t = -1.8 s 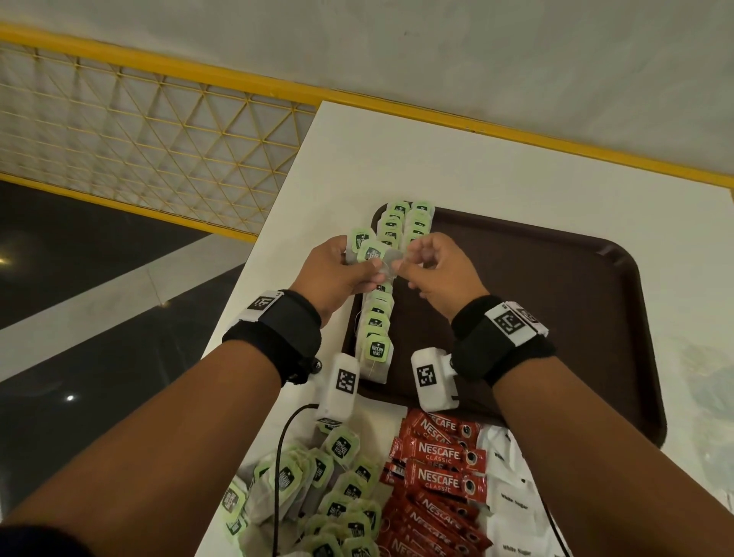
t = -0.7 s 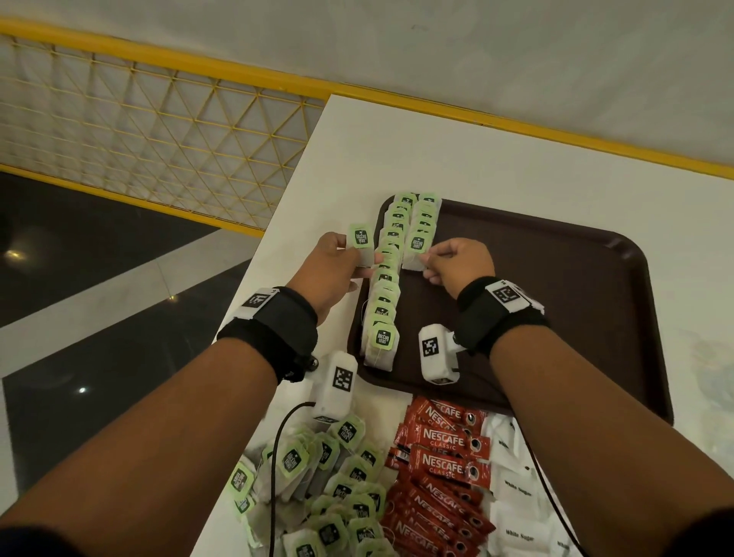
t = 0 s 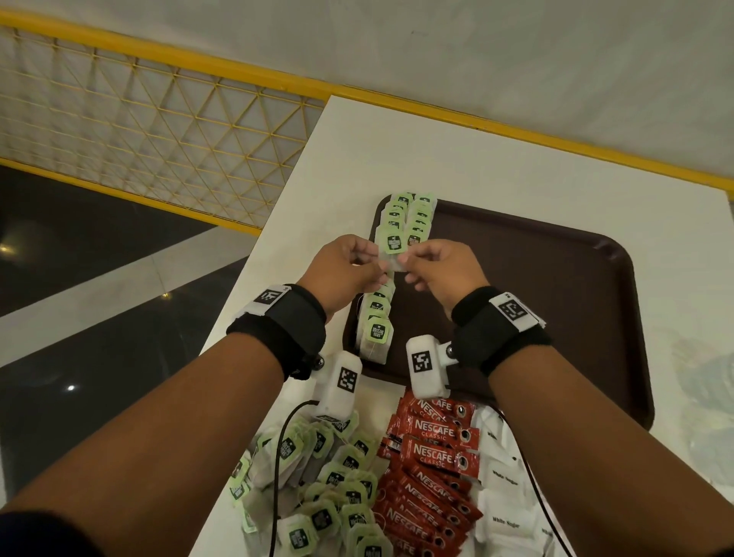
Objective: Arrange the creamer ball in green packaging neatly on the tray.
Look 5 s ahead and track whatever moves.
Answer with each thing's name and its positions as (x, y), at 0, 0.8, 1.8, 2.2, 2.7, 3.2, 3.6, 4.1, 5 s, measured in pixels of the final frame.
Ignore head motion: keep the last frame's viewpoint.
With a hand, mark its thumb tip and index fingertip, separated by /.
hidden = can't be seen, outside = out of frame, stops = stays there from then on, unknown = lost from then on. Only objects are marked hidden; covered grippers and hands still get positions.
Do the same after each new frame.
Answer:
green-tagged sachet: (392, 248) (406, 263) (403, 264) (403, 264) (403, 264) hidden hidden hidden hidden
green-tagged sachet: hidden hidden (329, 425) (335, 413) (366, 325) (394, 281) (395, 283) (408, 269) hidden
green-tagged sachet: hidden hidden hidden hidden hidden (403, 255) (389, 255) (360, 254) (398, 268)
green-tagged sachet: hidden (249, 395) (249, 395) (280, 377) (349, 302) (358, 249) (361, 248) (333, 244) (363, 259)
green-tagged sachet: hidden (225, 399) (242, 394) (262, 387) (306, 331) (352, 271) (355, 265) (328, 260) hidden
left hand: (383, 264)/(375, 254) (288, 304)/(293, 307) (258, 393)/(255, 373) (288, 377)/(273, 378) (355, 312)/(366, 309) (388, 285)/(391, 255) (385, 265)/(383, 253) (354, 261)/(353, 251) (383, 270)/(383, 266)
right hand: (402, 256)/(404, 254) (398, 279)/(411, 291) (315, 447)/(334, 416) (327, 420)/(338, 417) (371, 323)/(370, 313) (395, 287)/(408, 285) (401, 288)/(403, 283) (412, 273)/(421, 269) (402, 269)/(406, 275)

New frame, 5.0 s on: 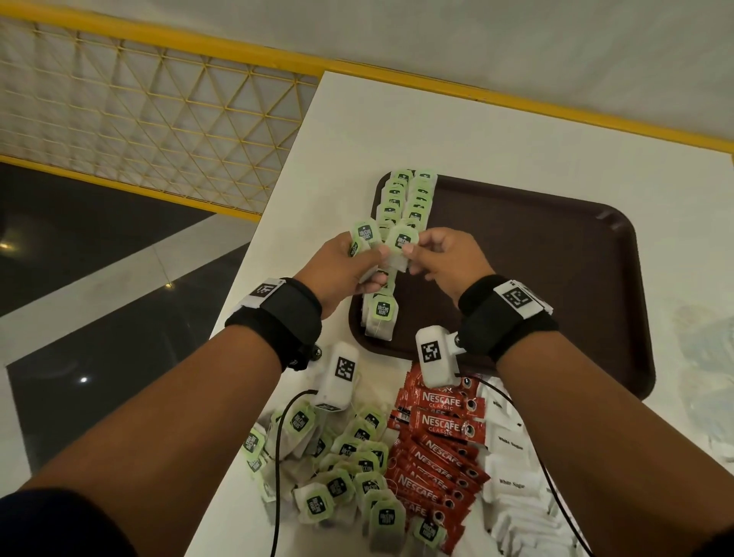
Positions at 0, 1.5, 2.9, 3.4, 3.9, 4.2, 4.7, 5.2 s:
green-tagged sachet: (366, 237) (411, 266) hidden hidden hidden hidden hidden hidden
green-tagged sachet: hidden (353, 284) (411, 277) (409, 276) stops
left hand: (385, 248)/(386, 244) (356, 262)/(369, 273) (378, 267)/(374, 263) (348, 273)/(347, 272) (335, 281)/(337, 281) (332, 282)/(335, 282) (313, 364)/(310, 362) (306, 425)/(307, 399)
right hand: (404, 247)/(409, 252) (416, 271)/(427, 270) (421, 266)/(419, 270) (414, 262)/(422, 269) (408, 255)/(423, 255) (413, 241)/(418, 252) (376, 347)/(382, 348) (340, 402)/(349, 390)

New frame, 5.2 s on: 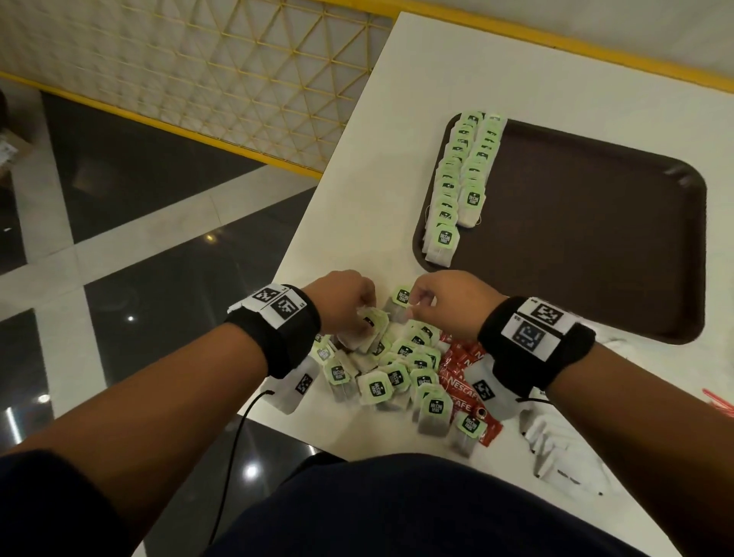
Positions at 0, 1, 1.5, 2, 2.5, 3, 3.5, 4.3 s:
green-tagged sachet: hidden (453, 237) (453, 228) (472, 212) (479, 212) (478, 204) (478, 204) hidden
green-tagged sachet: hidden (445, 220) (444, 208) (440, 198) (423, 198) (426, 208) (452, 224) (465, 241)
green-tagged sachet: hidden hidden (444, 195) (444, 175) (425, 174) (427, 185) (446, 195) (423, 205)
green-tagged sachet: hidden hidden hidden hidden hidden hidden (427, 206) (404, 213)
left hand: (369, 329)/(371, 308) (451, 224)/(455, 221) (451, 222)/(446, 213) (449, 202)/(446, 194) (430, 199)/(423, 195) (430, 206)/(430, 205) (447, 215)/(443, 209) (420, 215)/(417, 217)
right hand: (405, 307)/(411, 302) (448, 244)/(459, 237) (452, 243)/(458, 239) (469, 231)/(468, 230) (478, 225)/(483, 226) (479, 216)/(489, 218) (457, 228)/(466, 226) (473, 222)/(487, 226)

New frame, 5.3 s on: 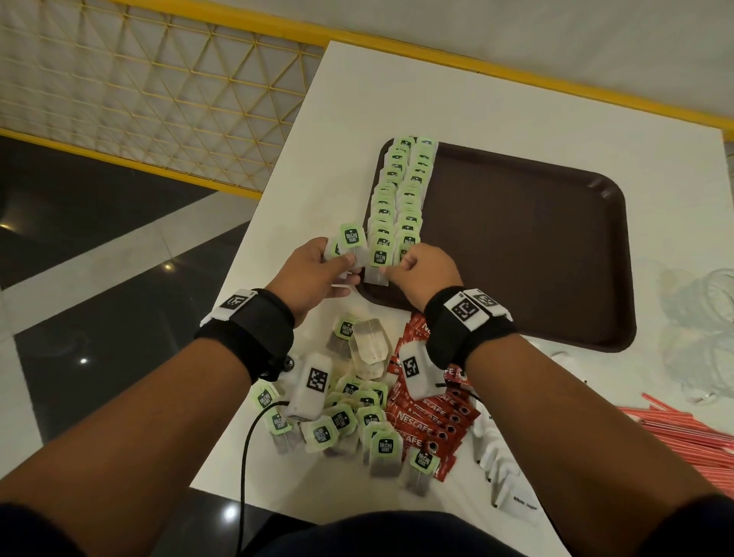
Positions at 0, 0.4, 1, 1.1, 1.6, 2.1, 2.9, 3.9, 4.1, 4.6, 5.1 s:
green-tagged sachet: (352, 241) (347, 243) (354, 240) (358, 241) (400, 256) (405, 268) (402, 270) (402, 270) (402, 270) (402, 270) hidden
green-tagged sachet: (335, 249) (331, 252) (337, 248) (341, 249) (373, 258) (377, 270) stops
green-tagged sachet: hidden hidden hidden hidden hidden hidden hidden hidden hidden (370, 331) (383, 287)
left hand: (351, 252)/(351, 252) (346, 254)/(348, 253) (353, 250)/(354, 251) (356, 250)/(356, 252) (375, 248)/(380, 259) (379, 267)/(369, 266) (339, 309)/(336, 300) (334, 336)/(334, 317) (334, 335)/(336, 315) (336, 290)/(337, 289) (378, 276)/(385, 277)
right hand: (386, 267)/(405, 273) (389, 272)/(414, 280) (404, 260)/(414, 268) (403, 258)/(420, 267) (406, 260)/(407, 262) (414, 270)/(420, 273) (386, 353)/(373, 333) (377, 366)/(346, 339) (366, 362)/(340, 339) (385, 323)/(372, 320) (391, 293)/(390, 300)

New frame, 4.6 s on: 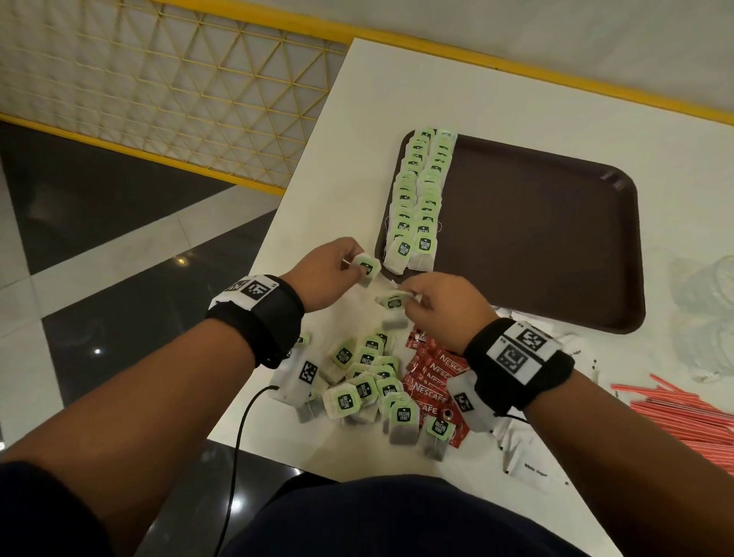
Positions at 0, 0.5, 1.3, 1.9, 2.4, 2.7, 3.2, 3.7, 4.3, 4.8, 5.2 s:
green-tagged sachet: (393, 306) (407, 264) (423, 247) (425, 262) (422, 257) hidden hidden hidden hidden hidden hidden
green-tagged sachet: hidden (402, 294) (403, 274) (379, 259) (382, 261) (395, 261) (409, 264) (412, 277) (422, 263) (420, 259) hidden
green-tagged sachet: hidden hidden (395, 242) (367, 235) (367, 234) (377, 232) (384, 240) (389, 246) (367, 236) (375, 240) (395, 251)
left hand: (362, 268)/(363, 267) (403, 253)/(408, 255) (404, 257)/(407, 243) (374, 245)/(377, 236) (378, 244)/(377, 236) (395, 245)/(394, 235) (398, 255)/(395, 237) (400, 261)/(406, 244) (371, 241)/(377, 241) (383, 246)/(382, 244) (399, 258)/(387, 254)
right hand: (408, 298)/(395, 296) (414, 269)/(414, 276) (425, 245)/(429, 243) (429, 244)/(428, 243) (424, 242)/(433, 235) (403, 257)/(406, 253) (438, 250)/(422, 249) (416, 264)/(417, 259) (427, 252)/(435, 246) (422, 267)/(428, 256) (401, 246)/(406, 244)

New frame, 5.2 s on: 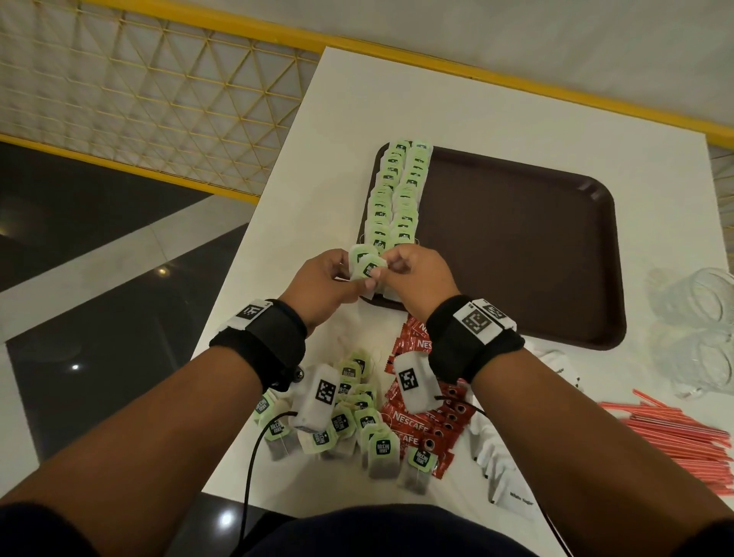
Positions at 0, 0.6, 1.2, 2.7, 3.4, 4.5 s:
green-tagged sachet: (359, 258) (338, 257) (344, 254) (442, 159) (434, 173) (434, 173)
left hand: (374, 280)/(362, 275) (334, 254)/(332, 265) (343, 251)/(333, 270) (361, 231)/(357, 227) (344, 381)/(343, 345) (345, 383)/(349, 363)
right hand: (375, 267)/(381, 265) (378, 268)/(384, 251) (372, 256)/(373, 263) (447, 170)/(452, 178) (371, 441)/(367, 372) (370, 411)/(378, 407)

